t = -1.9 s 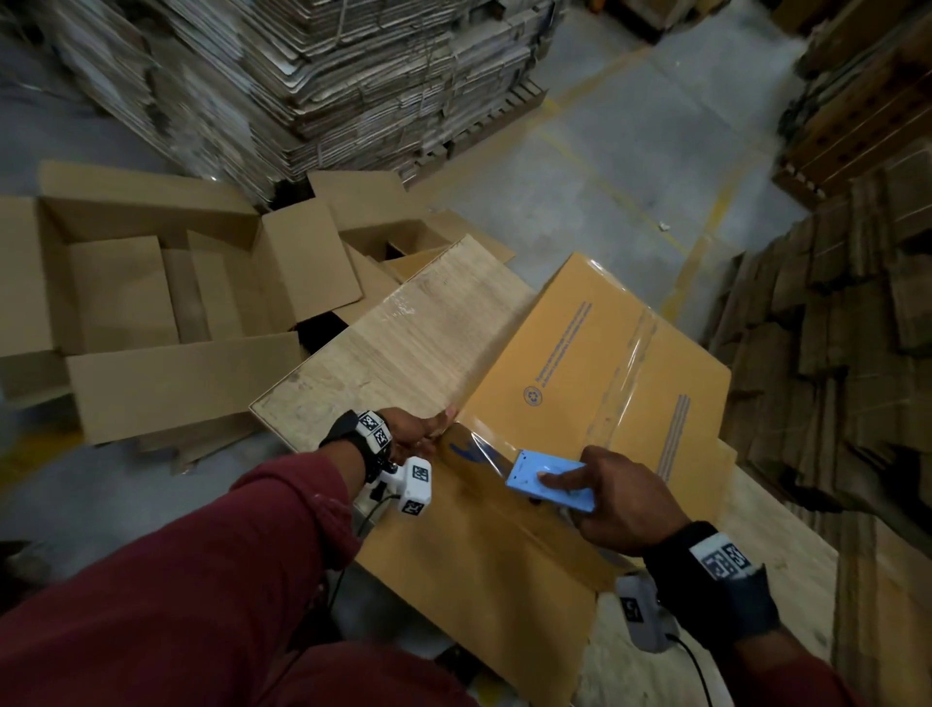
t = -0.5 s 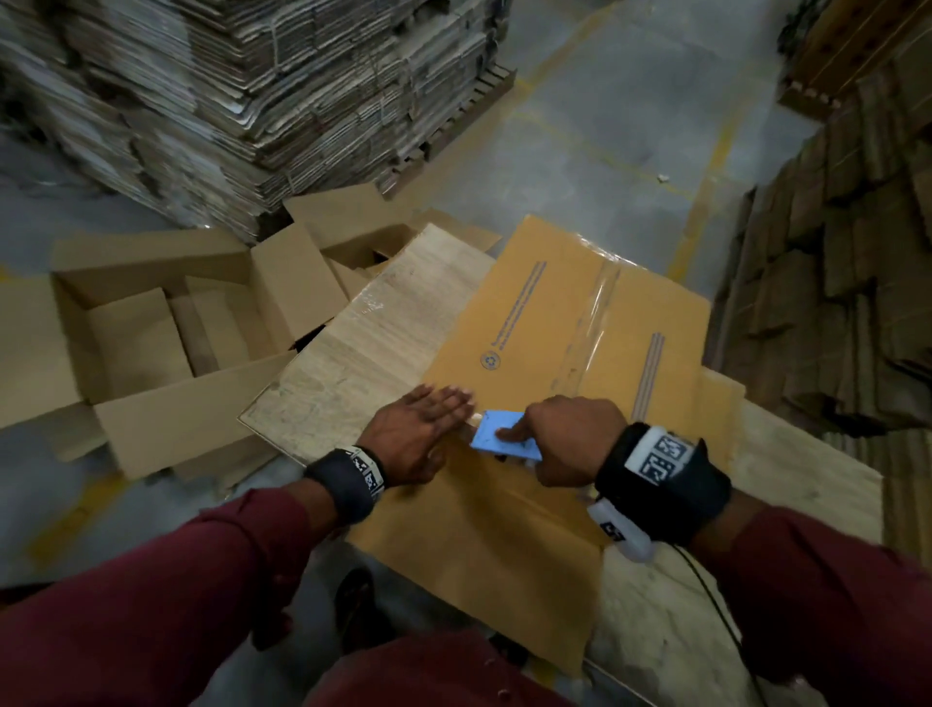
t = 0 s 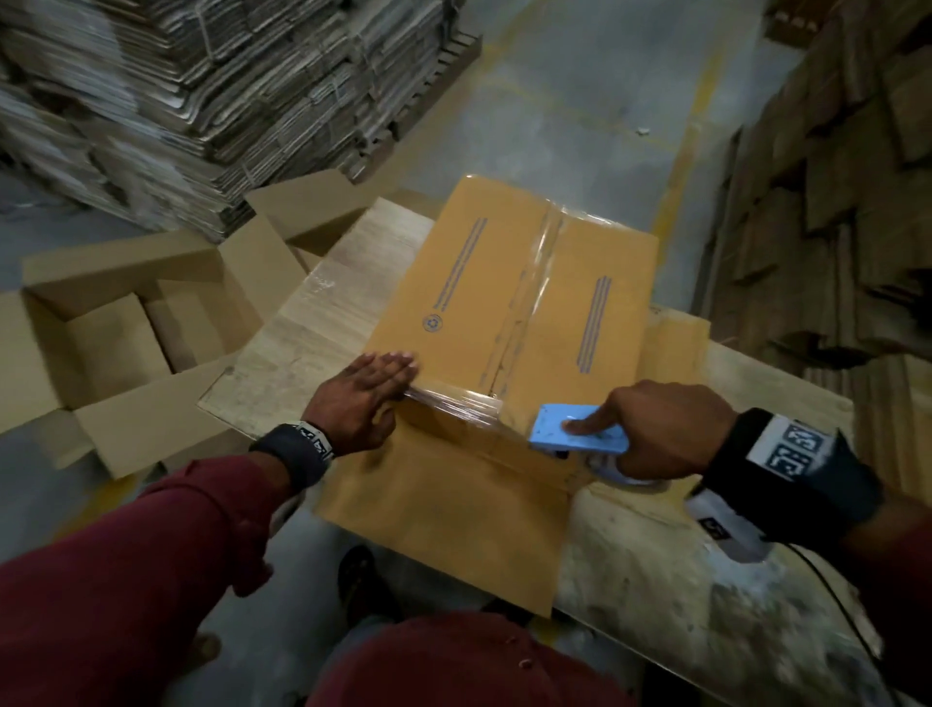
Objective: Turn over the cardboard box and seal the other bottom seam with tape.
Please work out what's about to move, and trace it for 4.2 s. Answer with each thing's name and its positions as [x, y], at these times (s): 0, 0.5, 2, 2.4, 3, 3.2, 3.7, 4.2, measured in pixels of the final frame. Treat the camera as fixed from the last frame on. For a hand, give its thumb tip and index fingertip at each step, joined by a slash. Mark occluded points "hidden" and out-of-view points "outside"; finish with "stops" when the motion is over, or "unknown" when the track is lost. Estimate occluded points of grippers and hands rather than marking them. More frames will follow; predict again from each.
blue tape dispenser with tape roll: [585, 434] [576, 439] [679, 472] [754, 483] [768, 498] [730, 497] [686, 488] [692, 514]
left hand: [391, 414]/[412, 364] [423, 439]/[426, 373] [584, 502]/[589, 434] [576, 501]/[601, 434] [577, 503]/[605, 434] [580, 506]/[606, 434] [600, 494]/[610, 436] [608, 495]/[624, 452]
right hand: [586, 452]/[557, 414] [577, 453]/[548, 419] [689, 496]/[649, 460] [750, 502]/[705, 460] [770, 519]/[727, 475] [740, 514]/[695, 478] [711, 503]/[664, 473] [688, 518]/[685, 504]

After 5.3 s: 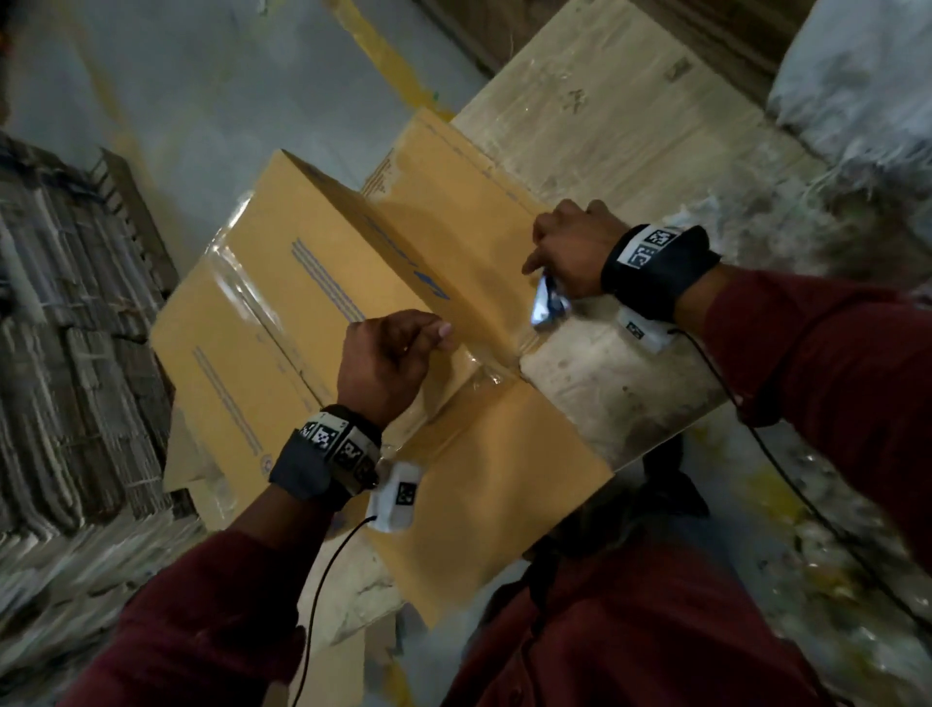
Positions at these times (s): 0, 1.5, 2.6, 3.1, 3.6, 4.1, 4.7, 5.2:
blue tape dispenser with tape roll: [550, 299] [571, 265] stops
left hand: [437, 316]/[446, 336] [429, 390]/[455, 352] [427, 390]/[456, 357] [429, 389]/[456, 354] [429, 401]/[456, 359] [353, 472]/[355, 423] [320, 528]/[318, 465] [276, 543]/[285, 495]
right hand: [552, 288]/[522, 268] [436, 432]/[474, 366] [460, 382]/[491, 326] [459, 370]/[492, 329] [435, 407]/[519, 342] [403, 448]/[510, 371] [368, 466]/[447, 393] [333, 509]/[345, 436]

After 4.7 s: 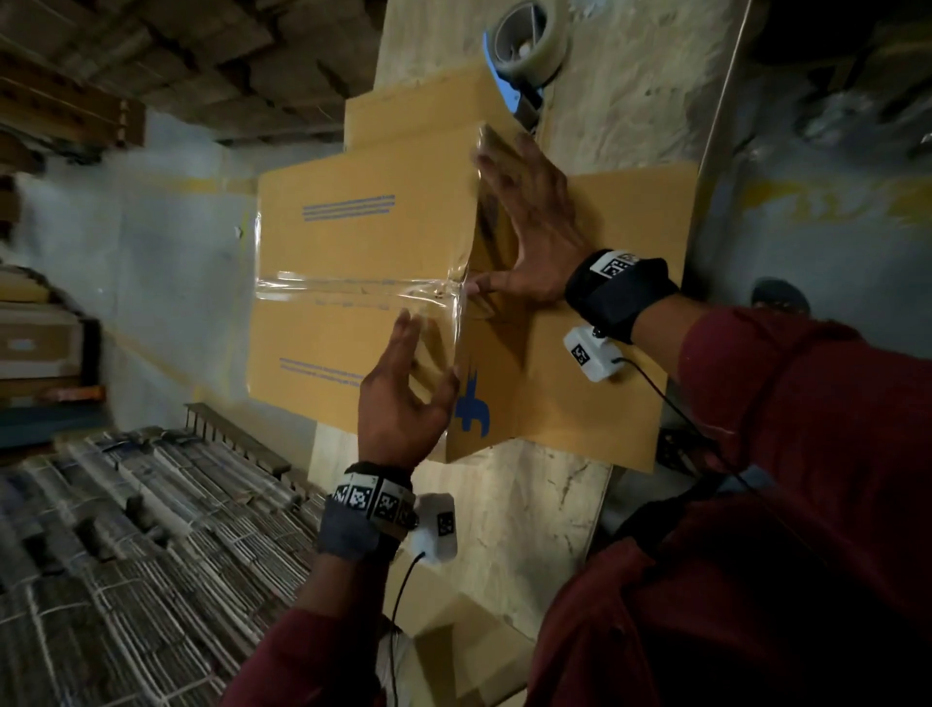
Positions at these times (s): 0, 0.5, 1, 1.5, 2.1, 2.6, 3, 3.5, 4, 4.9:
left hand: [456, 369]/[419, 318] [429, 425]/[412, 380] [462, 463]/[415, 396] [470, 459]/[415, 395] [463, 443]/[420, 393] [459, 463]/[408, 403] [461, 463]/[398, 402] [463, 453]/[403, 399] [464, 458]/[400, 400] [324, 418]/[328, 428]
right hand: [462, 285]/[480, 153] [455, 342]/[427, 283] [443, 407]/[406, 328] [449, 448]/[410, 370] [470, 458]/[423, 374] [471, 471]/[425, 380] [464, 468]/[420, 381] [466, 450]/[424, 381] [467, 452]/[425, 387] [396, 228]/[386, 192]

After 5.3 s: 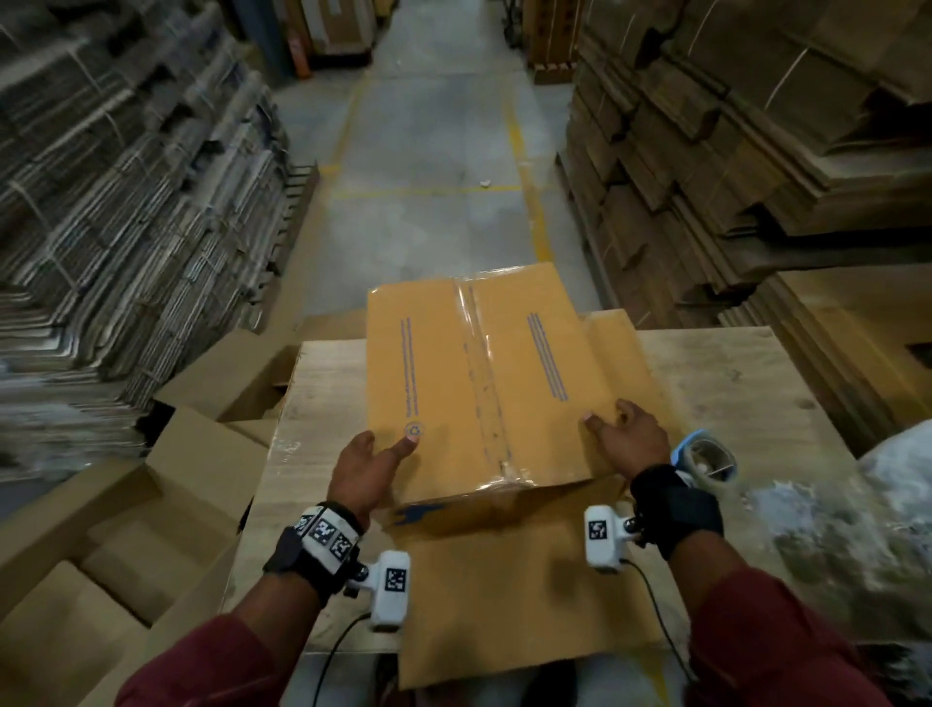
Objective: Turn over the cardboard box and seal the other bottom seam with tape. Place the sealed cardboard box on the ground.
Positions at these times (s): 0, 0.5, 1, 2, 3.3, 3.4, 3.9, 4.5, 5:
brown Flipkart cardboard box: [492, 394] [440, 364] [444, 342] [289, 330] [328, 387] [333, 385] [337, 380] [325, 287] [218, 324]
left hand: [414, 430]/[375, 429] [356, 430]/[319, 417] [324, 400]/[311, 410] [268, 449]/[226, 410] [361, 494]/[295, 471] [368, 486]/[303, 469] [370, 494]/[328, 503] [194, 305]/[160, 298] [122, 367]/[95, 365]
right hand: [587, 414]/[615, 404] [511, 384]/[540, 346] [416, 312]/[436, 261] [289, 404]/[333, 308] [438, 364]/[437, 299] [456, 405]/[442, 327] [461, 368]/[441, 291] [340, 274]/[389, 256] [208, 331]/[225, 320]

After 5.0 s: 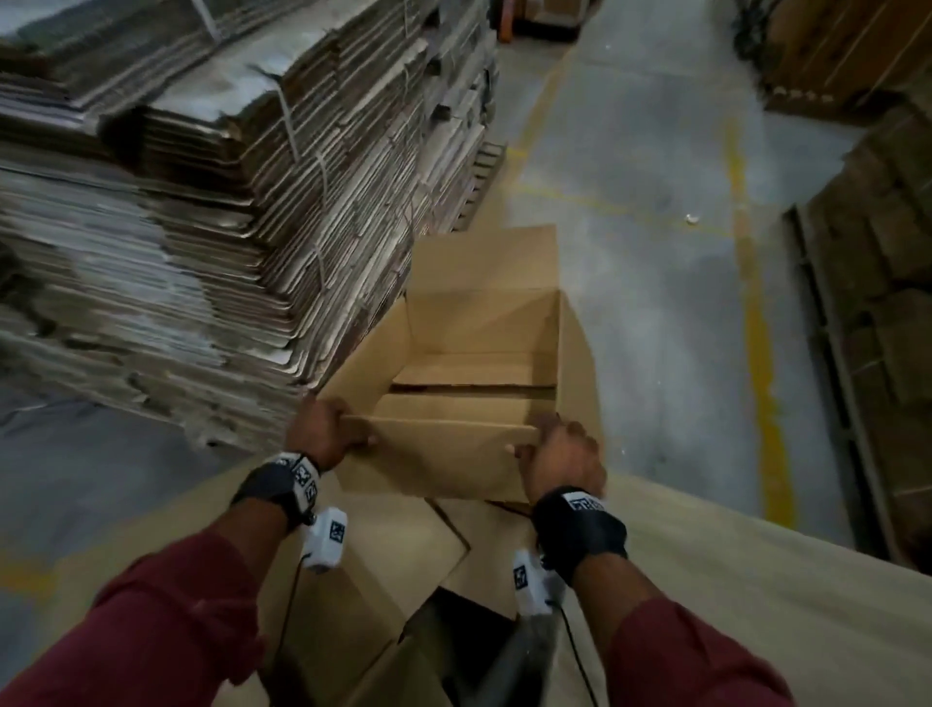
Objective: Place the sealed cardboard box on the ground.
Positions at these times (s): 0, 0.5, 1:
brown Flipkart cardboard box: [466, 379] [427, 387] [462, 445]
left hand: [378, 441]/[350, 432] [334, 437]/[318, 439] [367, 500]/[373, 473]
right hand: [517, 445]/[535, 427] [459, 447]/[477, 433] [516, 548]/[524, 546]

